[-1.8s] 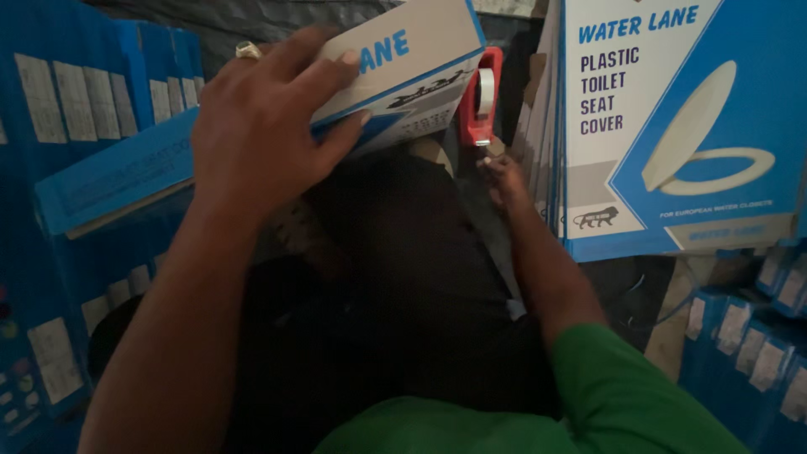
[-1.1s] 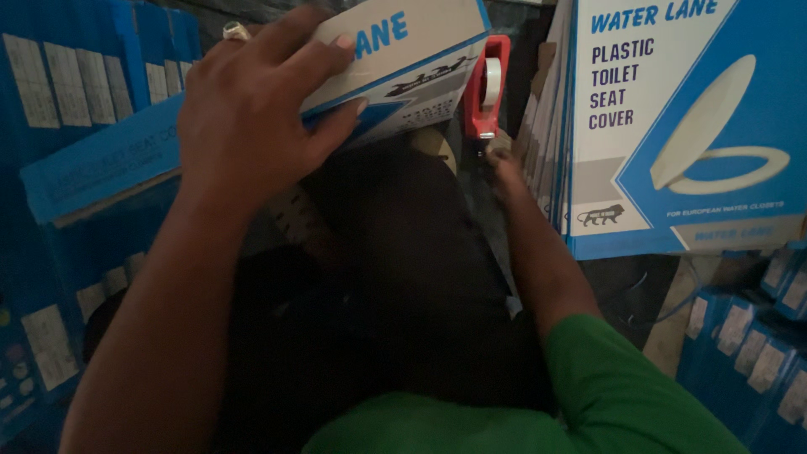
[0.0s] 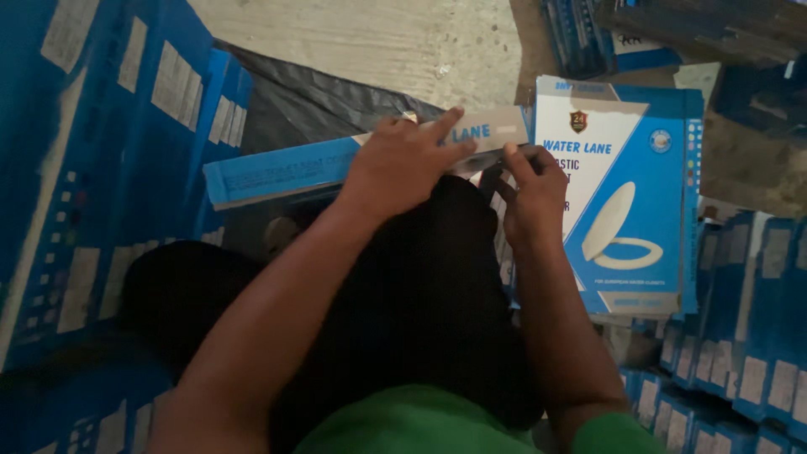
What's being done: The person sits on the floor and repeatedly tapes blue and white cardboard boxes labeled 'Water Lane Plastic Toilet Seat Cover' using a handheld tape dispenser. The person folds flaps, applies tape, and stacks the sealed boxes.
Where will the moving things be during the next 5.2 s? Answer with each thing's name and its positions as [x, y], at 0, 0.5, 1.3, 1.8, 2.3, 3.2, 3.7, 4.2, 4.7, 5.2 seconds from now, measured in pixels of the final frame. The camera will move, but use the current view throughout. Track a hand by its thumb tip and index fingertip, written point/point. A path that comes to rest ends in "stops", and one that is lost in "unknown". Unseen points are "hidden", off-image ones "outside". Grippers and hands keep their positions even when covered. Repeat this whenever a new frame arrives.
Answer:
blue and white toilet seat cover box: [368, 164] [371, 162] [375, 164] [378, 163] [374, 160] [381, 136] [418, 144] [426, 127] [425, 124] [414, 125]
left hand: [438, 163]/[470, 145] [441, 163]/[473, 145] [451, 166]/[476, 150] [450, 173]/[472, 152] [363, 181]/[402, 129] [365, 138]/[378, 90] [368, 153]/[393, 117] [360, 150]/[384, 110] [360, 157]/[384, 116] [354, 155]/[378, 113]
right hand: [511, 146]/[510, 155] [504, 151]/[502, 159] [515, 162]/[536, 106] [510, 125]/[507, 99] [498, 158]/[503, 98] [408, 109]/[386, 76] [430, 117]/[422, 88] [485, 215]/[488, 215] [478, 202]/[479, 205] [479, 202]/[481, 207]

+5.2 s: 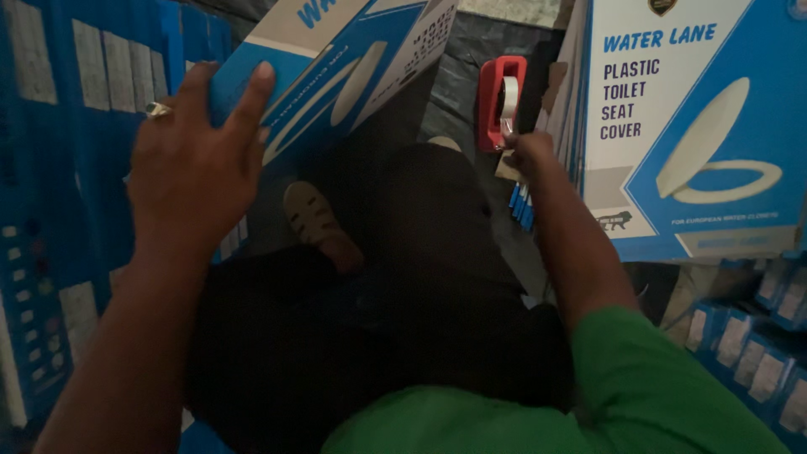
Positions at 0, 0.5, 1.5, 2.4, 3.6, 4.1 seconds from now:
blue and white toilet seat cover box: [334, 69] [327, 70] [313, 69] [248, 100] [279, 93] [271, 102]
left hand: [260, 137]/[262, 68] [249, 139]/[250, 70] [235, 150]/[231, 83] [190, 166]/[213, 102] [197, 168]/[223, 108] [200, 164]/[222, 106]
right hand: [504, 135]/[510, 141] [499, 156]/[502, 157] [487, 147]/[493, 153] [286, 73]/[298, 85] [350, 76]/[379, 40] [264, 49]/outside

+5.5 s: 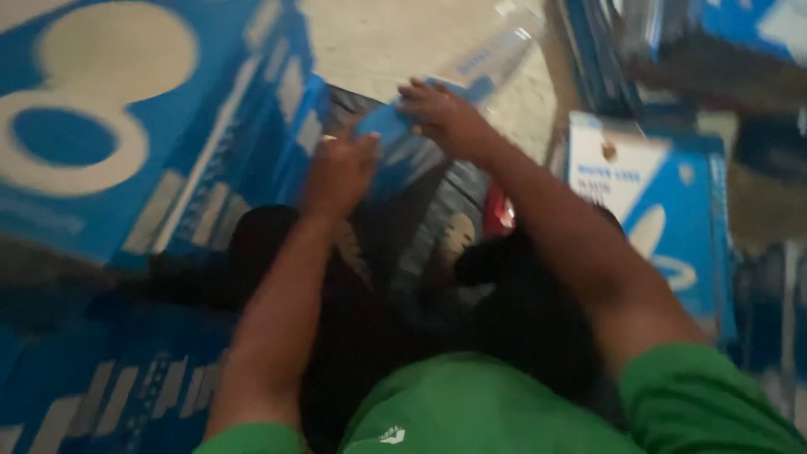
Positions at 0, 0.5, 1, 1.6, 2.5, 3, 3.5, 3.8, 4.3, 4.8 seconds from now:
blue and white toilet seat cover box: [429, 120] [455, 125] [463, 129] [463, 129] [457, 128] [444, 126] [445, 119] [425, 119] [420, 114] [426, 117]
left hand: [374, 153]/[372, 141] [381, 171]/[371, 165] [390, 174]/[386, 166] [397, 174]/[394, 164] [390, 176]/[393, 163] [383, 172]/[384, 158] [389, 176]/[380, 163] stops
right hand: [419, 129]/[404, 93] [543, 256]/[543, 255] [507, 233]/[508, 234] [514, 221]/[514, 225] [503, 245]/[507, 246] [503, 231]/[505, 234] [539, 157]/[533, 146] [414, 156]/[409, 160] [405, 153]/[403, 157] [399, 154]/[405, 167]

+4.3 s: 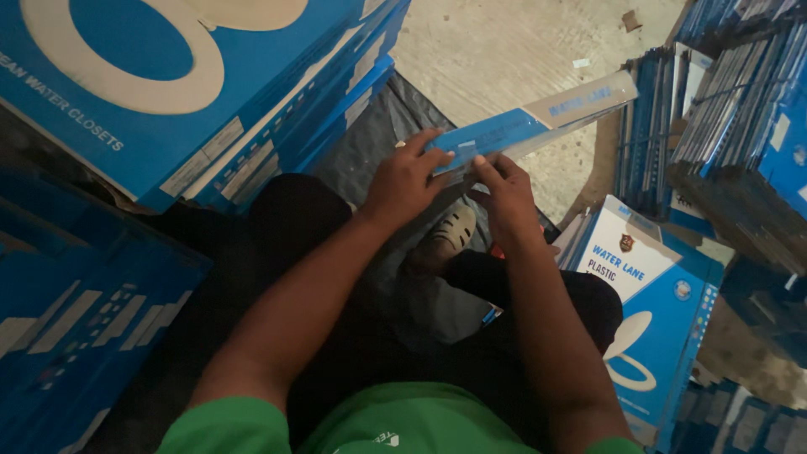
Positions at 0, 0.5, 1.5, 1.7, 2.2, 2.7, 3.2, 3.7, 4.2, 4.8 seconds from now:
blue and white toilet seat cover box: [523, 130] [527, 135] [523, 143] [522, 147] [522, 147] [544, 144] [605, 89] outside outside outside
left hand: [447, 176]/[448, 155] [452, 177]/[450, 157] [449, 184]/[452, 161] [444, 182]/[449, 160] [443, 183]/[446, 162] [492, 162]/[489, 117] [516, 94]/[513, 15] outside [260, 78]/outside [210, 78]/[189, 33]
right hand: [481, 160]/[473, 163] [470, 157]/[465, 173] [467, 180]/[509, 128] [472, 185]/[503, 120] [475, 120]/[486, 123] [499, 273]/[503, 267] [487, 262]/[486, 253] [478, 267]/[480, 261] [466, 262]/[470, 254] [499, 264]/[510, 255]

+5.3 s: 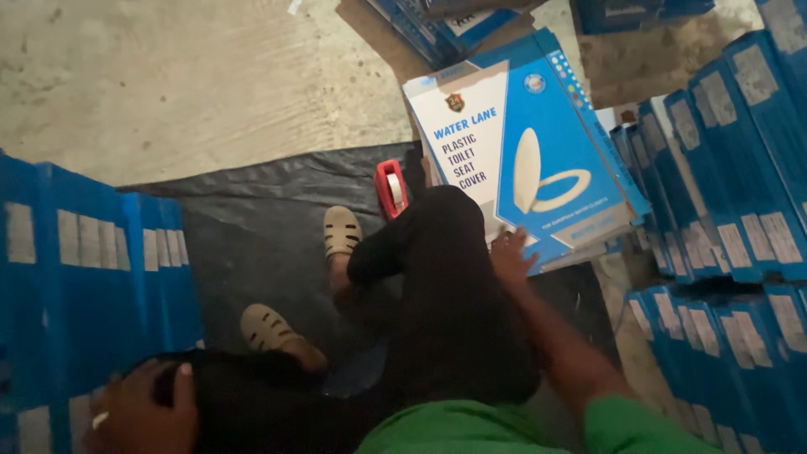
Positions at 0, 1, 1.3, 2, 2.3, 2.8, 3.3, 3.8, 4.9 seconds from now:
blue and white toilet seat cover box: [523, 154] [540, 78] [415, 27] [281, 219] [264, 221] [262, 210] [255, 222] [253, 219] [261, 214]
left hand: [184, 374]/[160, 372] [230, 305]/[205, 290] [164, 246]/[106, 227] [73, 301]/[115, 269] [76, 292]/[105, 265] [89, 275]/[111, 258] [68, 266]/[98, 250] [111, 247]/[98, 246] [196, 273]/[115, 236]
right hand: [498, 243]/[521, 214] [661, 190]/[670, 173] [576, 184]/[576, 162] [394, 130]/[393, 109] [354, 138]/[356, 119] [352, 105]/[345, 100] [282, 195]/[265, 136] [267, 190]/[256, 177] [246, 187]/[243, 179]

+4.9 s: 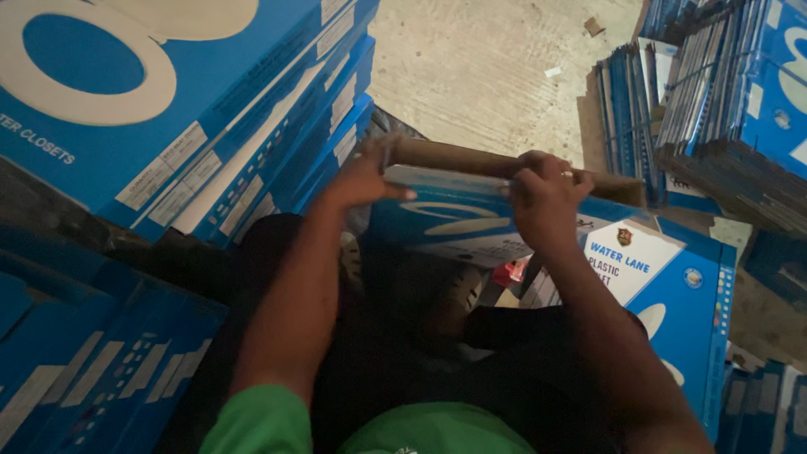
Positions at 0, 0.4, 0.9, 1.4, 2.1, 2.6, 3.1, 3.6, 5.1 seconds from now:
blue and white toilet seat cover box: [479, 208] [482, 210] [480, 214] [479, 208] [473, 202] [467, 200] [476, 200] [500, 208] [489, 218]
left hand: [409, 201]/[391, 132] [401, 192]/[398, 155] [386, 191]/[379, 160] [383, 188]/[378, 162] [382, 188]/[372, 164] [375, 189]/[372, 163] [387, 189]/[377, 160] [407, 171]/[376, 129] [404, 159]/[376, 143]
right hand: [509, 190]/[515, 186] [496, 183]/[506, 177] [578, 241]/[608, 198] [575, 229]/[589, 206] [566, 230]/[583, 195] [532, 238]/[548, 223] [532, 241]/[539, 220] [596, 226]/[641, 219] [583, 211]/[617, 208]

